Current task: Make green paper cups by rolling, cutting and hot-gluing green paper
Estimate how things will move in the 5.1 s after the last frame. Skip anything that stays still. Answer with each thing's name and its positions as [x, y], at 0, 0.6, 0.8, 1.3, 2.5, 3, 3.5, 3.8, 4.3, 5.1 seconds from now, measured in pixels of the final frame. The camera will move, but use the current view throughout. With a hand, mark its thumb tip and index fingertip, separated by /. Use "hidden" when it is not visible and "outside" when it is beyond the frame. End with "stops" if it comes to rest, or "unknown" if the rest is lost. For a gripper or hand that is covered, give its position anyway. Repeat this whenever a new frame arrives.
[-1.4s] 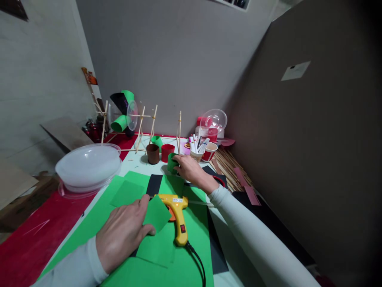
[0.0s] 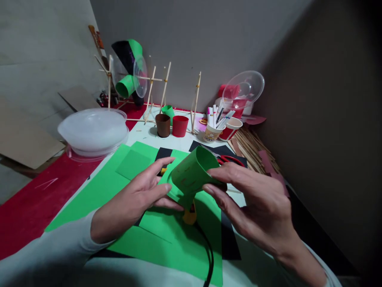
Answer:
green paper cup with an angular marking: [193, 171] [193, 181] [190, 186] [184, 189] [190, 179] [180, 180] [192, 192] [176, 193] [162, 186] [160, 173]
small green paper square: [177, 180] [172, 181] [170, 176] [176, 170] [176, 209] [171, 209] [166, 209] [163, 209] [183, 216] [184, 188]
left hand: [179, 180]/[177, 160] [173, 187]/[171, 163] [170, 186]/[165, 163] [173, 180]/[176, 161] [182, 187]/[178, 162] [183, 208]/[184, 180] unknown
right hand: [206, 185]/[206, 183] [200, 198]/[188, 196] [199, 204]/[182, 200] [196, 206]/[179, 203] [193, 202]/[184, 194] [186, 203]/[171, 189] [193, 208]/[175, 190] [183, 229]/[169, 184] [188, 191]/[182, 188] [184, 191]/[197, 185]

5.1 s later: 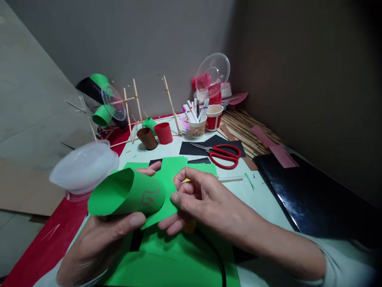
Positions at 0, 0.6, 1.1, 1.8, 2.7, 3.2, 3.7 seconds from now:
green paper cup with an angular marking: [128, 194] [134, 202] [148, 218] [163, 199] [166, 179] [163, 187] [167, 186]
small green paper square: [164, 199] [167, 208] [158, 203] [147, 197] [144, 191] [152, 187] [151, 192]
left hand: [148, 205]/[148, 173] [160, 219]/[161, 181] [175, 238]/[174, 195] [148, 195]/[139, 156] [148, 179]/[144, 176] [150, 181]/[158, 164] [159, 204]/[164, 172]
right hand: [164, 202]/[178, 191] [173, 204]/[167, 172] [159, 242]/[164, 249] [176, 218]/[177, 231] [186, 202]/[171, 212] [178, 204]/[170, 216] [175, 206]/[174, 217]

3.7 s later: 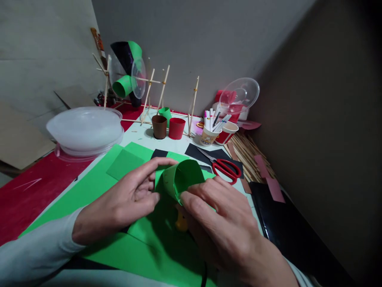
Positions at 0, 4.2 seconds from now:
green paper cup with a curly marking: [165, 114] [174, 117]
right hand: [189, 202]/[182, 211] [183, 117]/[185, 123]

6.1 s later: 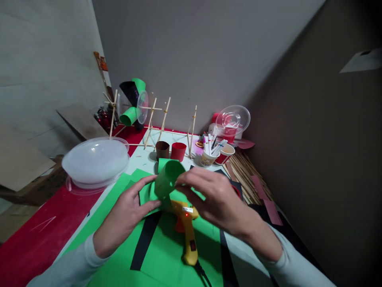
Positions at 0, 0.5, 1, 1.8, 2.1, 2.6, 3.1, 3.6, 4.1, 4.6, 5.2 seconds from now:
green paper cup with an angular marking: [169, 179] [189, 157] [194, 159] stops
green paper cup with a curly marking: [164, 163] [164, 163] [164, 163] [165, 171] [164, 176] [161, 189] hidden [174, 225] [176, 219] [178, 213] [164, 200]
small green paper square: [150, 191] [149, 191] [148, 189] [151, 196] [149, 194] [150, 195] [155, 206] [161, 219] [157, 216] [173, 222] [165, 220]
left hand: [165, 197]/[160, 177] [151, 185]/[150, 167] [149, 183]/[139, 160] [155, 187]/[159, 183] [154, 185]/[155, 183] [154, 187]/[155, 181] unknown
right hand: [180, 187]/[176, 188] [187, 161]/[187, 154] [179, 159]/[175, 157] [175, 166]/[166, 168] [165, 178]/[162, 170] [162, 179]/[159, 171] [183, 192]/[187, 189] [181, 222]/[178, 219] [182, 232]/[170, 236] [191, 222]/[185, 203] [197, 215]/[193, 206]

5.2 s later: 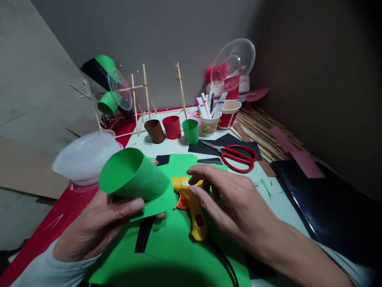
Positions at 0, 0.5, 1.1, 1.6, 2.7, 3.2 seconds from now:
green paper cup with a curly marking: [134, 175] [165, 201] [173, 207] [178, 205] [142, 175] [116, 192]
small green paper square: [159, 199] [152, 192] [144, 182] [152, 206] [164, 195] [140, 212]
yellow hot glue gun: [191, 199] [191, 199] [191, 199] [191, 199] [191, 199] [186, 193]
left hand: [151, 189]/[144, 165] [174, 221]/[173, 179] [157, 205]/[161, 173] [177, 217]/[172, 173] [161, 197]/[156, 174] [137, 228]/[136, 183]
right hand: [193, 186]/[187, 178] [188, 210]/[167, 206] [196, 220]/[186, 227] [186, 223]/[178, 209] [198, 185]/[201, 174] [191, 208]/[187, 171]

